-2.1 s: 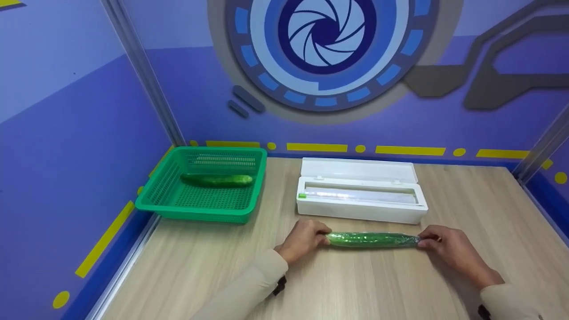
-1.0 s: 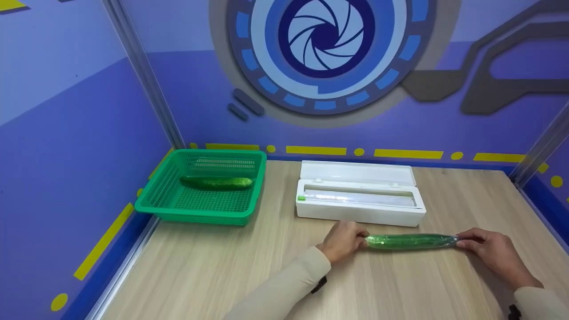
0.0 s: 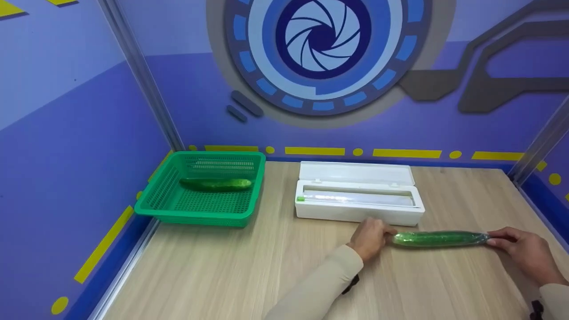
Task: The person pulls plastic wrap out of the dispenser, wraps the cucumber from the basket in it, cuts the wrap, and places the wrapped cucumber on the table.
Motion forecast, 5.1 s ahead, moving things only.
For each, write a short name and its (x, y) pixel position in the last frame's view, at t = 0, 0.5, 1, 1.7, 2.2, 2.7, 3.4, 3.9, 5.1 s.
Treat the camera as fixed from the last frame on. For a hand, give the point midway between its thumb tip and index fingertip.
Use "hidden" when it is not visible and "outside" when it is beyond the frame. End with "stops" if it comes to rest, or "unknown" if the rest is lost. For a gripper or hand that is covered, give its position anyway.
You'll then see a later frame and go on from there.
plastic-wrapped cucumber: (439, 239) (452, 239) (463, 240) (472, 238) (474, 237) (478, 239) (483, 244) stops
left hand: (393, 238) (407, 239) (415, 241) (424, 242) (428, 247) (433, 251) (390, 222) (347, 202) (313, 201)
right hand: (491, 241) (506, 241) (519, 242) (529, 244) (534, 238) (536, 236) (474, 205) (445, 198) (407, 199)

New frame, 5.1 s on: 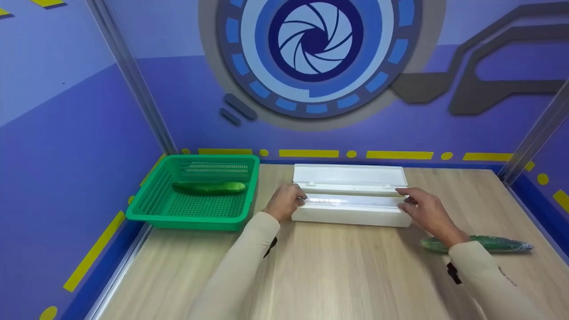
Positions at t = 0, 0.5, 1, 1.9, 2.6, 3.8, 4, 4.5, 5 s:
clear plastic wrap sheet: hidden (351, 202) (352, 201) (352, 202) (354, 201) (359, 186) (361, 185) (362, 183) (362, 205)
left hand: (308, 203) (308, 205) (308, 199) (313, 199) (312, 199) (312, 179) (312, 177) (313, 175) (312, 211)
right hand: (401, 201) (400, 207) (404, 204) (398, 206) (408, 204) (424, 183) (427, 181) (433, 179) (431, 214)

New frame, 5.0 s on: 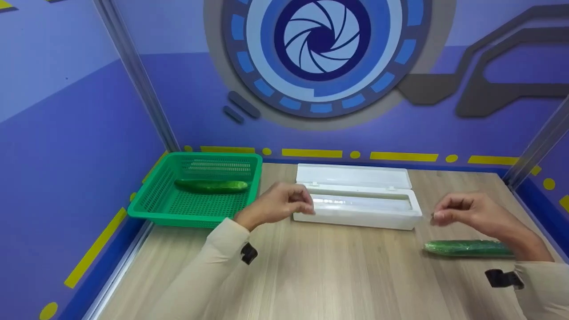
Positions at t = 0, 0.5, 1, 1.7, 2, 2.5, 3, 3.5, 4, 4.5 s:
clear plastic wrap sheet: (366, 207) (365, 225) (367, 220) (365, 240) (362, 248) (359, 251) stops
left hand: (316, 212) (316, 248) (314, 237) (316, 269) (314, 285) (314, 291) (320, 277) (320, 284) (320, 288) (318, 291)
right hand: (437, 218) (437, 251) (445, 247) (436, 274) (428, 287) (417, 292) (415, 301) (413, 297) (410, 294) (407, 287)

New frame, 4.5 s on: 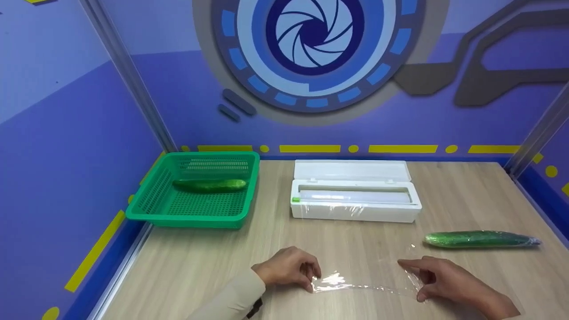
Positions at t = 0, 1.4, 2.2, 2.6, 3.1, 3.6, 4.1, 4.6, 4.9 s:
left hand: (319, 287) (319, 284) (317, 284) (308, 279) (275, 210) (239, 180) (230, 181) (236, 190) (235, 192)

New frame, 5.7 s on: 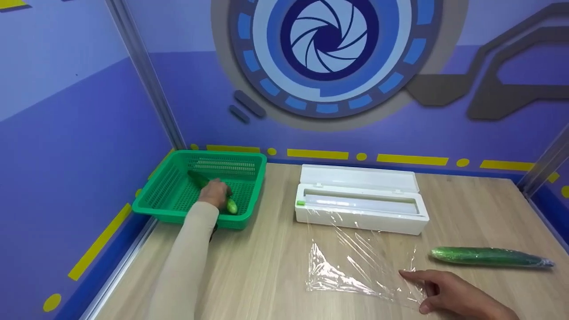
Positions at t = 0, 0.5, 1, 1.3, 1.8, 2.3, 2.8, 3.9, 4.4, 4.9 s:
green cucumber: (212, 190) (209, 194) (211, 195) (211, 188) (214, 186) (237, 184) (267, 197) (322, 236) (346, 253) (354, 262)
left hand: (231, 198) (226, 202) (230, 202) (234, 188) (243, 181) (271, 183) (302, 197) (356, 243) (379, 261) (388, 270)

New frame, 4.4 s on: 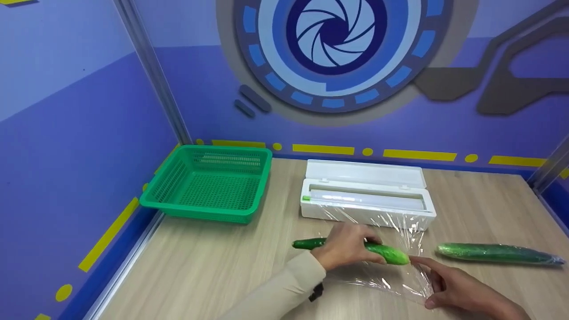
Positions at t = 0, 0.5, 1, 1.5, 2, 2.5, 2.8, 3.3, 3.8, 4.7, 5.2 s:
green cucumber: (351, 248) (360, 256) (369, 263) (370, 264) (375, 263) (372, 268) stops
left hand: (385, 256) (393, 266) (403, 271) (403, 273) (403, 270) (402, 272) (398, 273) stops
right hand: (419, 281) (420, 281) (419, 281) (419, 282) (420, 281) (421, 281) (426, 279) (432, 304) (435, 287) (430, 269) (418, 269)

